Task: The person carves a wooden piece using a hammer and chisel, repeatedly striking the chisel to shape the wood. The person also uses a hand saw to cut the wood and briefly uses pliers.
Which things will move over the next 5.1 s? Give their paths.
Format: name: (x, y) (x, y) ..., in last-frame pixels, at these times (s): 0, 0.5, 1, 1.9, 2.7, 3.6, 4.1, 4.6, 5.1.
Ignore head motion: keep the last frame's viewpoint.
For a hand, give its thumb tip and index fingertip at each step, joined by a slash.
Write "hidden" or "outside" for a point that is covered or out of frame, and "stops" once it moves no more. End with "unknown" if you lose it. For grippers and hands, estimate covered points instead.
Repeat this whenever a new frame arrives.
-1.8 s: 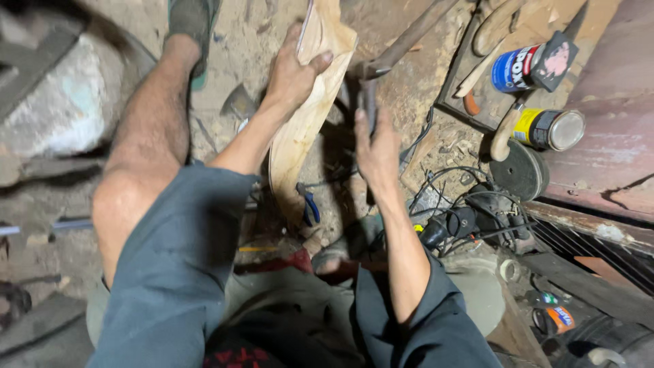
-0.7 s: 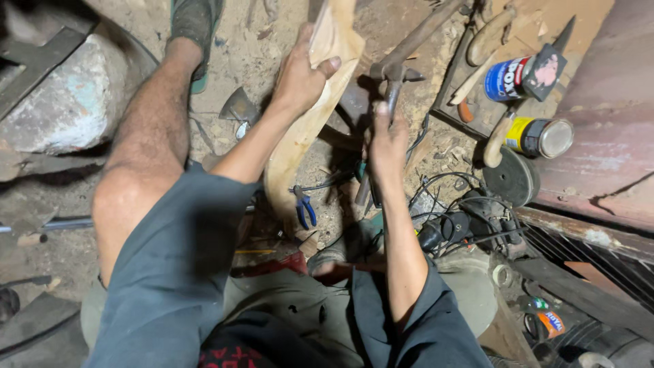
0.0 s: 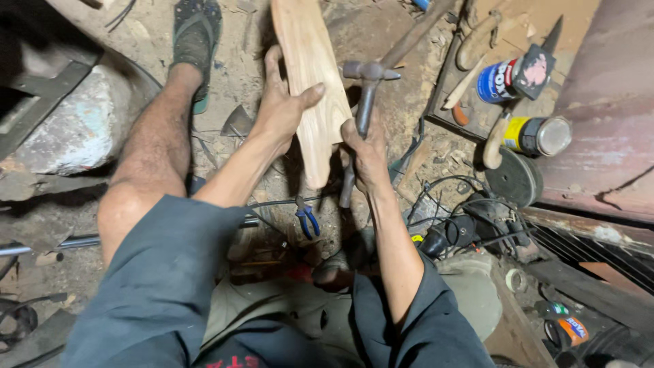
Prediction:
carved wooden sheath: (307, 66) (313, 61) (313, 59) (315, 62) (314, 62) (304, 64) (275, 86) (258, 91) (275, 81)
small metal-handled hammer: (363, 118) (356, 120) (356, 112) (375, 121) (351, 125) (343, 128) (401, 130) stops
left hand: (321, 84)/(280, 41) (314, 74)/(295, 29) (315, 71)/(295, 28) (311, 67)/(288, 35) (310, 64)/(286, 32) (298, 64)/(340, 73) (276, 27)/(299, 47) (263, 33)/(282, 54) (260, 35)/(277, 55)
right hand: (347, 120)/(354, 112) (349, 118)/(356, 123) (346, 115)/(351, 111) (367, 115)/(366, 118) (343, 115)/(352, 110) (327, 132)/(330, 118) (391, 140)/(406, 130) (349, 193)/(350, 191) (349, 173)/(357, 178)

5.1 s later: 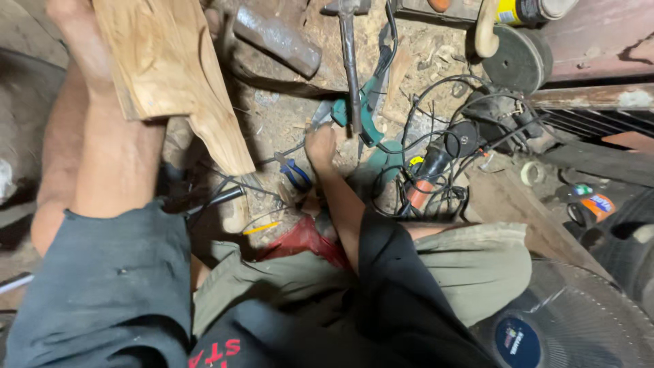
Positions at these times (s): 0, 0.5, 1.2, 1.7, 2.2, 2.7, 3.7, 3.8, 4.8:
carved wooden sheath: (158, 46) (149, 52) (171, 42) (183, 40) (169, 45) (158, 9) (62, 12) (69, 3) (174, 24)
machete with curved blade: (320, 117) (325, 122) (337, 131) (320, 146) (316, 265) (296, 272) (228, 236) (232, 246) (247, 215)
left hand: outside/(144, 8) outside/(143, 2) outside/(155, 4) outside outside outside outside outside (56, 13)/outside
right hand: (308, 124)/(319, 126) (310, 135)/(319, 140) (320, 153)/(328, 157) (325, 183)/(325, 192) (356, 339)/(353, 339) (357, 362)/(362, 367) (286, 307)/(286, 319) (290, 309)/(286, 324) (265, 229)/(247, 247)

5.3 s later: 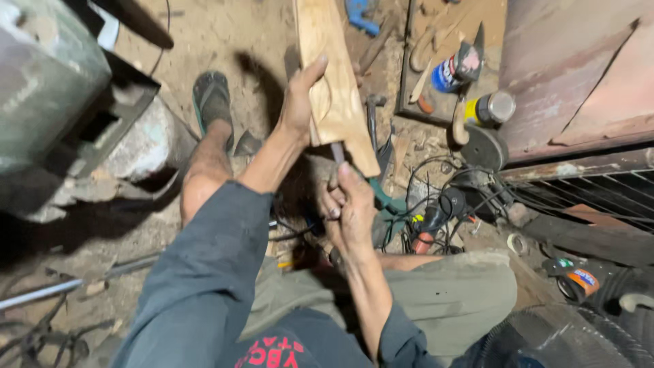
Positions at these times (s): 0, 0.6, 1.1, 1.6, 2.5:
carved wooden sheath: (327, 61) (284, 36) (291, 71) (290, 62) (284, 111)
machete with curved blade: (338, 153) (402, 185) (357, 77) (350, 83) (350, 83)
left hand: (323, 62)/(353, 70) (266, 1)/outside (292, 84)/(273, 63) (254, 93)/(254, 74) (28, 196)/(31, 187)
right hand: (348, 167)/(339, 190) (439, 250)/(432, 266) (359, 126)/(354, 134) (301, 134)/(308, 107) (298, 191)/(298, 147)

